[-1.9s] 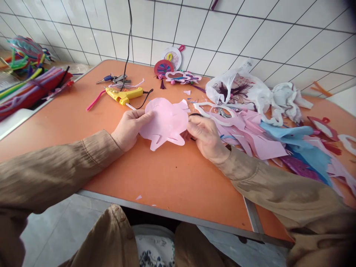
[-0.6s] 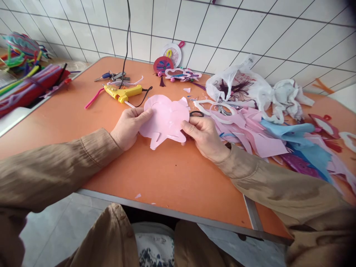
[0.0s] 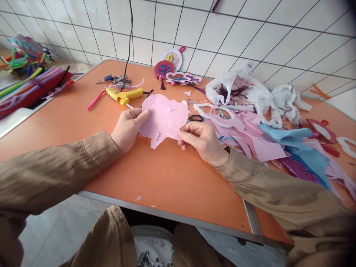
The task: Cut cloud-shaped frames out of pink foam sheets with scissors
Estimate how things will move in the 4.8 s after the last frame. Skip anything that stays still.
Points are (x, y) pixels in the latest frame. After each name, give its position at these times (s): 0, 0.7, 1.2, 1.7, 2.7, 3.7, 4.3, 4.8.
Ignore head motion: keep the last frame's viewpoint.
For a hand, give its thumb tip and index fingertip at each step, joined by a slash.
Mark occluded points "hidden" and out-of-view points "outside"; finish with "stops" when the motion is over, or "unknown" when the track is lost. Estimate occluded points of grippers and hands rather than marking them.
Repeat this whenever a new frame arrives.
solid pink foam cloud cutout: (164, 119) (162, 120) (157, 120) (158, 120) (117, 129) (83, 124) stops
pink foam cloud-shaped frame: (165, 121) (164, 122) (160, 122) (160, 122) (124, 127) (178, 121) (166, 136) (164, 156)
left hand: (156, 109)/(150, 121) (155, 108)/(148, 121) (154, 108)/(142, 122) (151, 108)/(142, 122) (105, 114)/(107, 117) (176, 103)/(172, 119) (116, 120)/(118, 114) (171, 132)/(169, 136)
right hand: (173, 132)/(180, 140) (180, 124)/(178, 137) (174, 129)/(177, 141) (173, 129)/(178, 142) (174, 137)/(170, 140) (180, 131)/(172, 117) (169, 139)/(167, 135) (171, 143)/(178, 146)

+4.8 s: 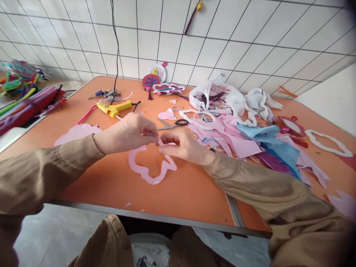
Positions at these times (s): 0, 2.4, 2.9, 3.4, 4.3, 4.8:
pink foam cloud-shaped frame: (151, 162) (136, 132) (143, 139) (142, 141) (141, 142) (144, 144)
black-handled scissors: (173, 125) (163, 143) (162, 144) stops
left hand: (157, 139)/(155, 143) (139, 123)/(139, 129) (147, 128)/(143, 138) (147, 130)/(144, 139) (146, 128)/(146, 139) (150, 141)/(144, 147)
right hand: (157, 150)/(164, 151) (157, 155)/(160, 150) (154, 158)/(156, 153) (154, 156)/(157, 153) (150, 157)/(157, 154) (150, 158)/(160, 156)

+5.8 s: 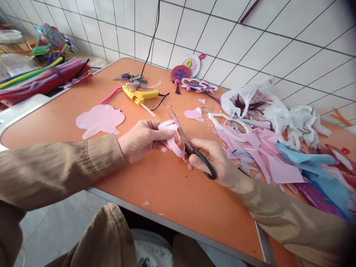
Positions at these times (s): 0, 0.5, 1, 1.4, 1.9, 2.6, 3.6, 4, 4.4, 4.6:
pink foam cloud-shaped frame: (174, 138) (174, 139) (173, 140) (173, 139) (173, 139) (173, 140) (169, 144) stops
left hand: (184, 134)/(176, 138) (185, 135)/(177, 142) (185, 135)/(178, 142) (183, 134)/(176, 143) (181, 133)/(175, 138) (184, 134)/(171, 139) (175, 133)/(167, 140) (170, 131)/(169, 140) stops
right hand: (185, 157)/(185, 158) (184, 158)/(177, 154) (181, 159)/(182, 158) (180, 158)/(184, 160) (183, 159)/(183, 160) (182, 161)/(181, 159) (184, 165)/(186, 161) (181, 166)/(186, 163) stops

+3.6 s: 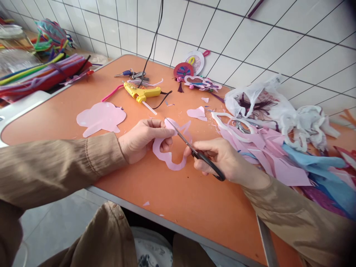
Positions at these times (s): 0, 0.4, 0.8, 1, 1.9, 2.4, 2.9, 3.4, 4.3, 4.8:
pink foam cloud-shaped frame: (171, 144) (171, 145) (170, 146) (170, 146) (171, 145) (174, 143) (169, 144) (175, 144) (171, 135) (168, 135)
left hand: (178, 133)/(169, 140) (172, 130)/(171, 139) (171, 129)/(171, 139) (171, 129)/(171, 138) (175, 128)/(169, 134) (174, 126)/(172, 135) (171, 126)/(171, 136) (178, 127)/(173, 136) (173, 119)/(170, 126) (166, 118)/(162, 122)
right hand: (186, 165)/(187, 161) (183, 166)/(188, 163) (184, 165)/(190, 164) (182, 165)/(190, 164) (181, 165)/(189, 163) (182, 165)/(188, 162) (183, 168)/(186, 161) (192, 167)/(186, 160) (198, 161)/(186, 158) (203, 163)/(192, 161)

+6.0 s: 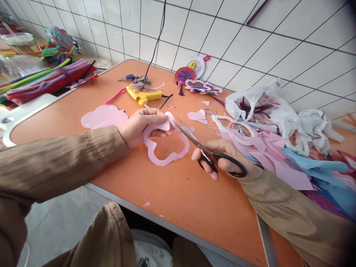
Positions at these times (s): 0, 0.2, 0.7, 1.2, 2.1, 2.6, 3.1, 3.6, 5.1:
pink foam cloud-shaped frame: (166, 140) (167, 140) (167, 139) (164, 137) (162, 146) (162, 147) (160, 143) (171, 129) (179, 131)
black-handled scissors: (202, 148) (201, 149) (199, 148) (200, 145) (200, 155) (204, 142) (206, 139) (197, 143) (189, 149)
left hand: (170, 117)/(165, 124) (172, 117)/(167, 125) (172, 116)/(166, 124) (169, 125)/(164, 123) (174, 127)/(167, 127) (166, 129)/(161, 125) (165, 125)/(163, 119) (172, 122)/(168, 111) (178, 126)/(172, 113)
right hand: (217, 164)/(194, 162) (212, 165)/(194, 162) (210, 161)/(193, 162) (214, 157)/(192, 158) (217, 169)/(192, 167) (221, 152)/(198, 158) (227, 152)/(196, 156) (191, 160)/(185, 153) (178, 160)/(193, 160)

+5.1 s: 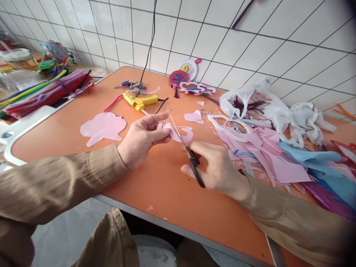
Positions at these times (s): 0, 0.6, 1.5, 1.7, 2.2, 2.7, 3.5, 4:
left hand: (175, 129)/(169, 117) (177, 132)/(172, 118) (181, 135)/(174, 126) (180, 135)/(174, 126) (180, 133)/(173, 128) (182, 134)/(172, 129) (179, 132)/(171, 124) (177, 133)/(172, 125)
right hand: (178, 162)/(192, 161) (178, 159)/(191, 160) (175, 167)/(192, 167) (177, 169)/(182, 162) (180, 169)/(181, 164) (177, 168)/(183, 164) (182, 170)/(184, 164) (181, 171)/(183, 165)

